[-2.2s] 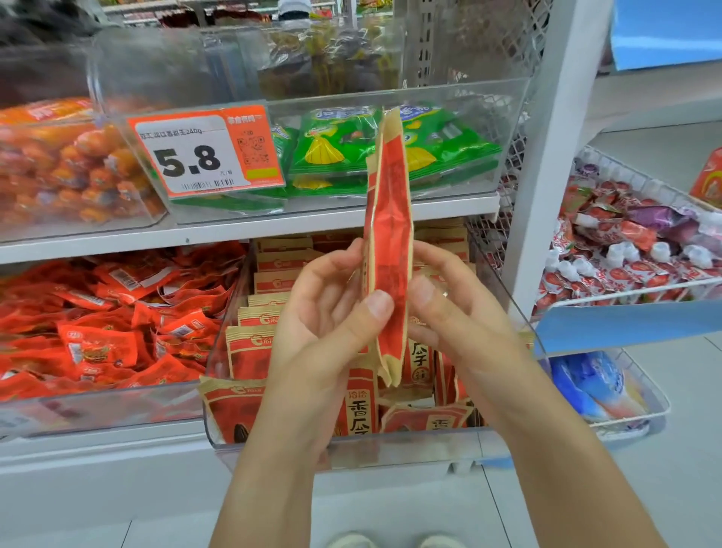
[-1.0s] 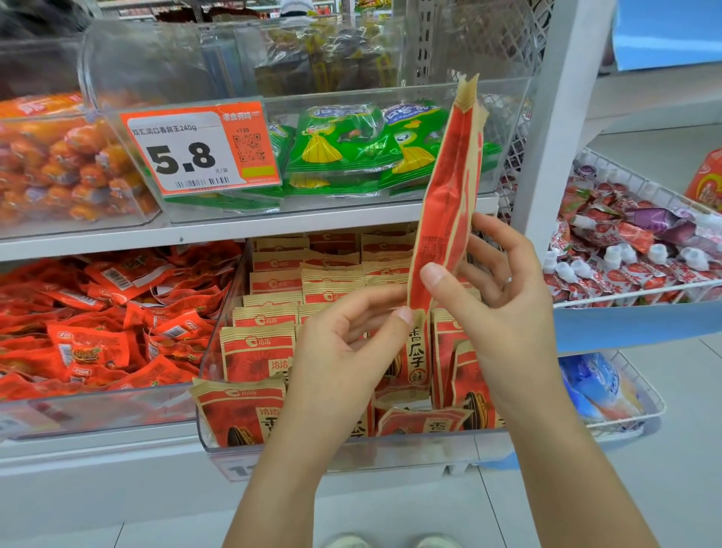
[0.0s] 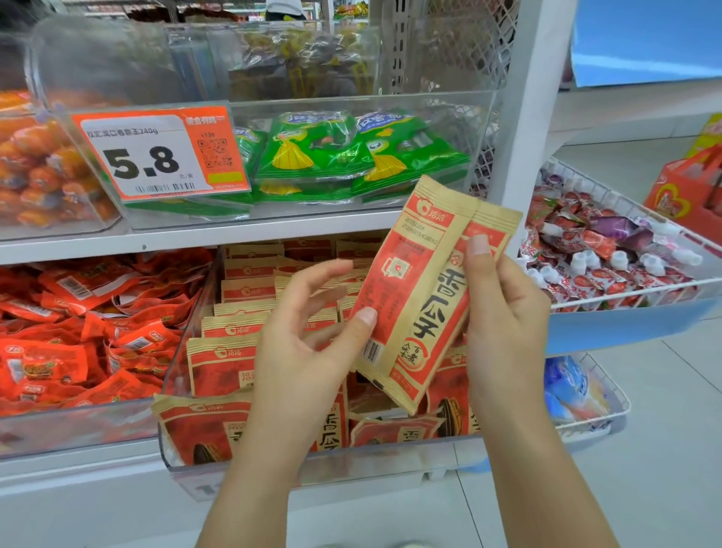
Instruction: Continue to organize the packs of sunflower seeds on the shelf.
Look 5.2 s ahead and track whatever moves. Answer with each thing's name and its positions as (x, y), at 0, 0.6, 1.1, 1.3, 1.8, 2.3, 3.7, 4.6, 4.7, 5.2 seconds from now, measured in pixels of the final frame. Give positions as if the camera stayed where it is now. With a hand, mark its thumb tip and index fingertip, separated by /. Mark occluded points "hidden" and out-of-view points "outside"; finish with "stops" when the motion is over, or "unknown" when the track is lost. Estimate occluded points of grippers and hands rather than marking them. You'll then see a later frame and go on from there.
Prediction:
red and tan sunflower seed pack: (429, 292) (392, 298) (400, 304) (459, 279) (416, 233) (422, 224) (465, 225) (442, 259) (420, 284) (371, 320)
left hand: (382, 309)/(362, 264) (397, 244)/(378, 239) (394, 254)/(396, 262) (386, 291)/(382, 266) (358, 281)/(366, 257) (372, 297)/(357, 286) (396, 307)/(411, 317) (401, 314)/(412, 334) (371, 284)/(385, 295) (300, 247)/(321, 254)
right hand: (476, 241)/(439, 268) (427, 241)/(386, 280) (436, 243)/(399, 290) unknown

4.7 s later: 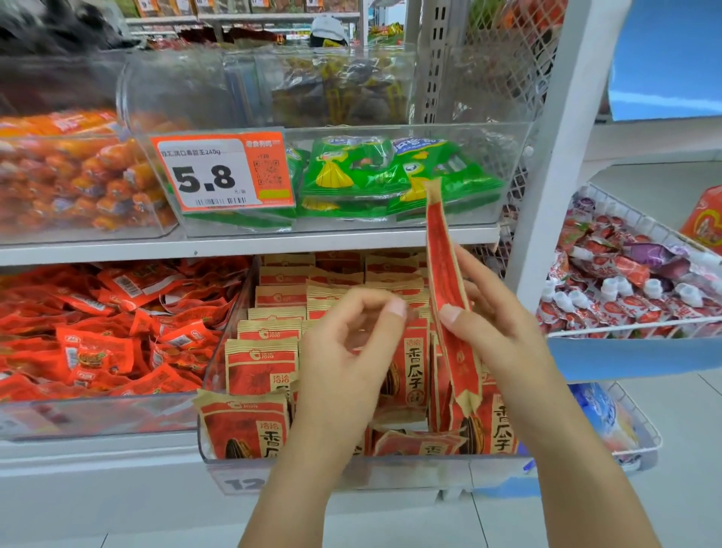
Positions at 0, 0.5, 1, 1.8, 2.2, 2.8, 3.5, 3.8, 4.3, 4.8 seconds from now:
red and tan sunflower seed pack: (451, 303) (390, 336) (386, 326) (421, 301) (405, 348) (415, 382) (410, 413) stops
red and tan sunflower seed pack: (417, 445) (417, 445) (417, 445) (417, 445) (417, 445) (417, 445) (415, 434) (420, 393) (444, 327) (402, 288)
left hand: (405, 300)/(418, 311) (342, 262)/(360, 269) (355, 275)/(355, 255) (406, 309)/(420, 282) (399, 333)/(388, 323) (385, 316)/(383, 315) (370, 303)/(377, 300) (392, 296)/(399, 296) (424, 341)/(421, 310) (380, 291)/(379, 267)
right hand: (437, 314)/(443, 238) (416, 361)/(386, 278) (385, 355)/(391, 265) (422, 312)/(443, 266) (412, 341)/(410, 318) (419, 341)/(420, 319) (408, 415)/(422, 408) (417, 347)/(431, 356) (459, 293)/(477, 257) (439, 302)/(425, 285)

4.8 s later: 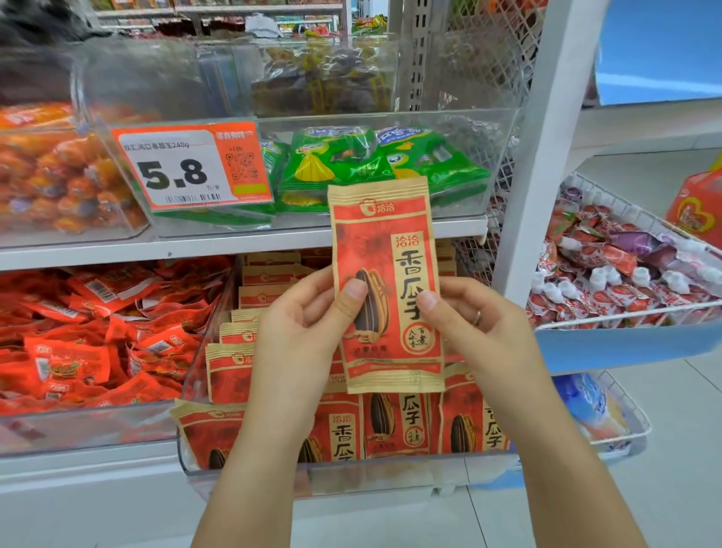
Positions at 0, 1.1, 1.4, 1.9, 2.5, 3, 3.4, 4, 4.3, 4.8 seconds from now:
red and tan sunflower seed pack: (387, 285) (409, 298) (413, 314) (420, 329) (404, 370) (417, 387) (350, 329) (331, 260) (337, 263) (364, 261)
left hand: (364, 289)/(364, 263) (372, 283)/(395, 277) (379, 287)/(398, 284) (387, 291)/(387, 298) (378, 288)/(393, 281) (403, 300)/(413, 294) (294, 265)/(308, 269) (356, 305)/(352, 270) (352, 303)/(357, 270) (362, 286)/(358, 255)
right hand: (426, 299)/(411, 281) (449, 284)/(422, 273) (450, 269)/(430, 278) (471, 263)/(439, 284) (419, 289)/(417, 283) (445, 291)/(448, 281) (405, 340)/(390, 323) (403, 345)/(410, 261) (424, 319)/(416, 267) (466, 267)/(436, 278)

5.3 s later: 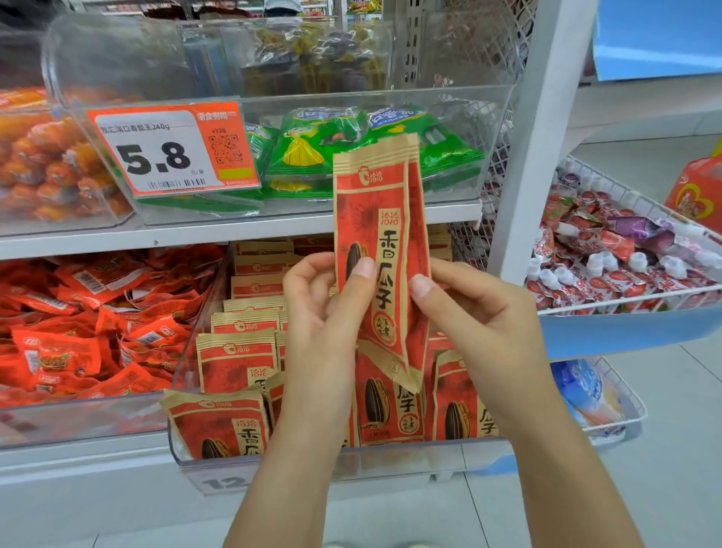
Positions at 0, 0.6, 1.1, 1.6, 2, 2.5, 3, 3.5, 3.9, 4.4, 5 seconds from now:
red and tan sunflower seed pack: (381, 260) (413, 328) (412, 329) (456, 326) (384, 246) (341, 231) (413, 259) (419, 301) (424, 339) (403, 350) (410, 347)
left hand: (397, 269)/(352, 251) (446, 322)/(418, 265) unknown
right hand: (413, 283)/(395, 260) (437, 259)/(419, 272) (430, 263)/(416, 274) (477, 245)/(456, 268) (435, 334)/(397, 253) (399, 325)/(379, 266) (430, 281)/(406, 257) (465, 253)/(434, 264) (451, 258)/(432, 263) (415, 271)/(398, 265) (425, 270)/(407, 260)

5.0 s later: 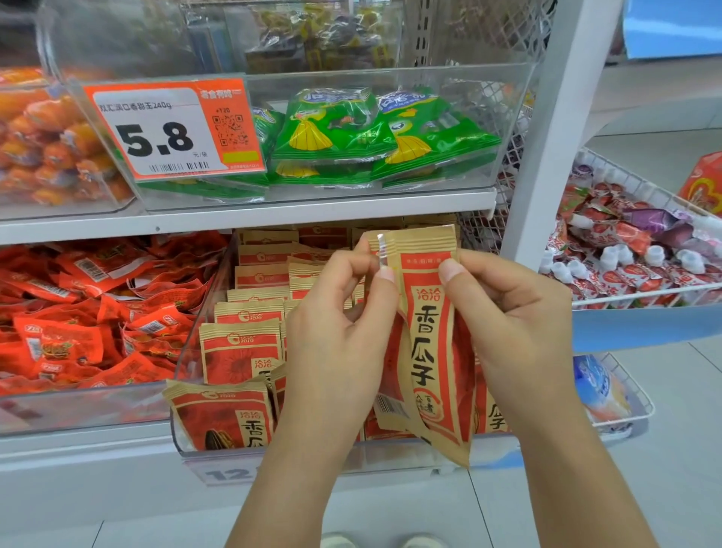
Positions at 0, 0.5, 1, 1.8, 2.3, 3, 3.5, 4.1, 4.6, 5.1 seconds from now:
red and tan sunflower seed pack: (422, 339) (478, 266) (503, 220) (461, 223) (462, 207) (513, 236) (498, 246) (439, 286) (420, 288) (385, 286)
left hand: (393, 271)/(403, 280) (422, 293)/(415, 247) (444, 301)/(418, 272) (364, 296)/(379, 299) (381, 289)/(399, 303) (437, 304)/(453, 314) (410, 307)/(429, 316) (424, 227)/(414, 223) (390, 216)/(408, 227) (314, 207)/(334, 214)
right hand: (439, 259)/(421, 247) (555, 204)/(528, 226) (485, 228)/(490, 222) (425, 253)/(442, 235) (451, 248)/(432, 214) (488, 233)/(483, 211) (519, 218)/(492, 207) (421, 253)/(422, 191) (416, 259)/(407, 203) (410, 291)/(392, 282)

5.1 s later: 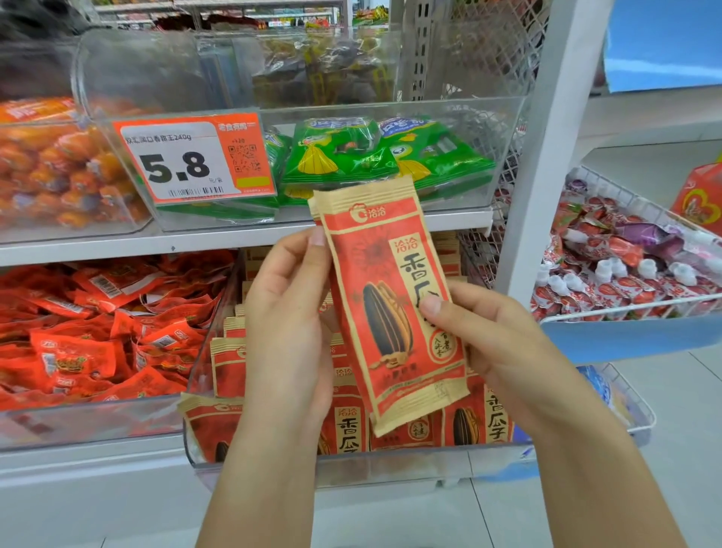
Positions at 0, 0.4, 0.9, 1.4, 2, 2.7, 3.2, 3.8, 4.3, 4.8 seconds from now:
red and tan sunflower seed pack: (389, 303) (402, 272) (422, 321) (407, 401) (405, 413) stops
red and tan sunflower seed pack: (336, 259) (336, 259) (336, 259) (336, 259) (336, 259) (336, 259) (328, 269) (322, 287) (316, 304) (319, 258)
left hand: (323, 230)/(342, 236) (389, 281)/(389, 257) (412, 320)/(402, 308) (398, 356)/(378, 352) (380, 318)/(350, 288) (349, 307)/(334, 313) (334, 266)/(332, 228) (317, 266)/(310, 265) (303, 281)/(318, 267) (294, 173)/(312, 168)
right hand: (413, 308)/(396, 298) (437, 301)/(421, 275) (438, 323)/(423, 304) (418, 358)/(429, 356) (400, 321)/(409, 323) (356, 300)/(341, 268) (341, 313)/(319, 278) (342, 311)/(318, 281) (403, 266)/(379, 259) (354, 291)/(361, 246)

